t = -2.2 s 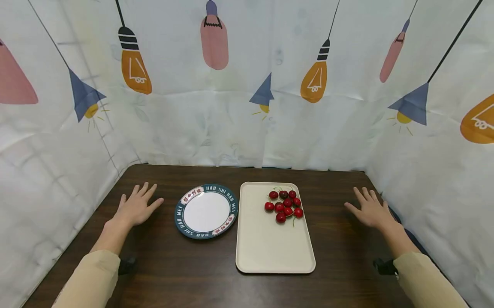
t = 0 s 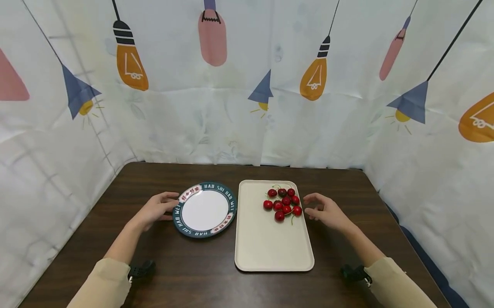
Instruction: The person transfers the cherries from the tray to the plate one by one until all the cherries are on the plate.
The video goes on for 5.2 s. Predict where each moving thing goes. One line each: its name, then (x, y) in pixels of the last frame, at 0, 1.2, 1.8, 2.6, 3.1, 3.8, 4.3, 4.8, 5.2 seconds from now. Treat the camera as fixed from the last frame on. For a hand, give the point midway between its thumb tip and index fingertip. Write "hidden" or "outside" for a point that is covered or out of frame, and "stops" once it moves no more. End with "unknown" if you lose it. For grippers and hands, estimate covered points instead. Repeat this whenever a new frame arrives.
red cherry: (297, 210) (297, 211) (296, 207) (275, 194) (259, 194) (243, 196) (228, 200) (220, 202) (215, 205)
right hand: (299, 207) (290, 214) (289, 210) (267, 197) (251, 196) (234, 199) (219, 202) (209, 204) (210, 203)

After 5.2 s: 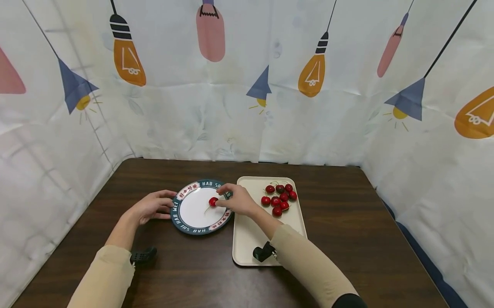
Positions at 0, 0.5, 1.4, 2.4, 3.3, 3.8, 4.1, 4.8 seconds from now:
red cherry: hidden hidden hidden (293, 194) (294, 195) (296, 186) (291, 184) (259, 187)
right hand: (208, 199) (225, 196) (260, 190) (288, 193) (286, 196) (288, 189) (284, 186) (252, 189)

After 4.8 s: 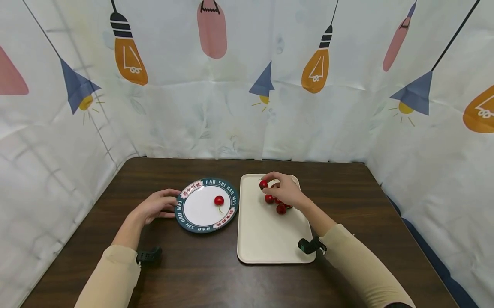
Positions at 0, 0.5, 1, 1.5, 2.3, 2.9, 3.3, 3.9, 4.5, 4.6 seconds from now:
red cherry: (263, 185) (248, 191) (236, 196) (227, 199) (213, 208) stops
right hand: (255, 187) (239, 193) (226, 199) (216, 203) (208, 203) (231, 198) (247, 196) (270, 188) (288, 183) (289, 183)

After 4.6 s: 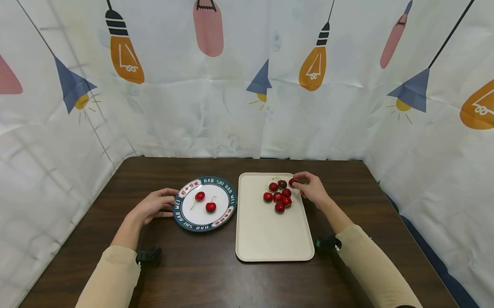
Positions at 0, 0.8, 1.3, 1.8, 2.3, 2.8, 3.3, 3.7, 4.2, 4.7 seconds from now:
red cherry: (292, 182) (290, 181) (291, 180) (286, 175) (273, 176) (257, 183) (245, 188) (232, 195) (222, 200) (214, 204)
right hand: (287, 181) (283, 182) (284, 181) (280, 176) (265, 177) (249, 184) (236, 190) (223, 198) (211, 202) (204, 206)

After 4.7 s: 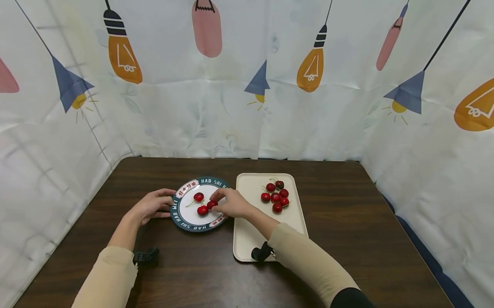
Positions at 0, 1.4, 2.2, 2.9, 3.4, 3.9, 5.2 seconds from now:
red cherry: (211, 204) (205, 213) stops
dark red cherry: (279, 184) (279, 184) (279, 184) (279, 184) (279, 184) (278, 184) (267, 182)
right hand: (202, 207) (215, 197) (248, 185) (272, 181) (275, 182) (272, 184) (260, 183)

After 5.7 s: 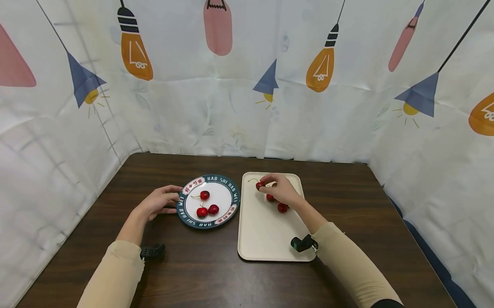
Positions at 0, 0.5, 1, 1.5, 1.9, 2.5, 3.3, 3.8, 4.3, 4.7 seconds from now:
dark red cherry: (260, 186) (245, 192) (231, 198) (224, 203) (219, 206) stops
right hand: (252, 186) (237, 192) (222, 198) (214, 205) (210, 208) (207, 208) (222, 202) (240, 197) (255, 193) (266, 191)

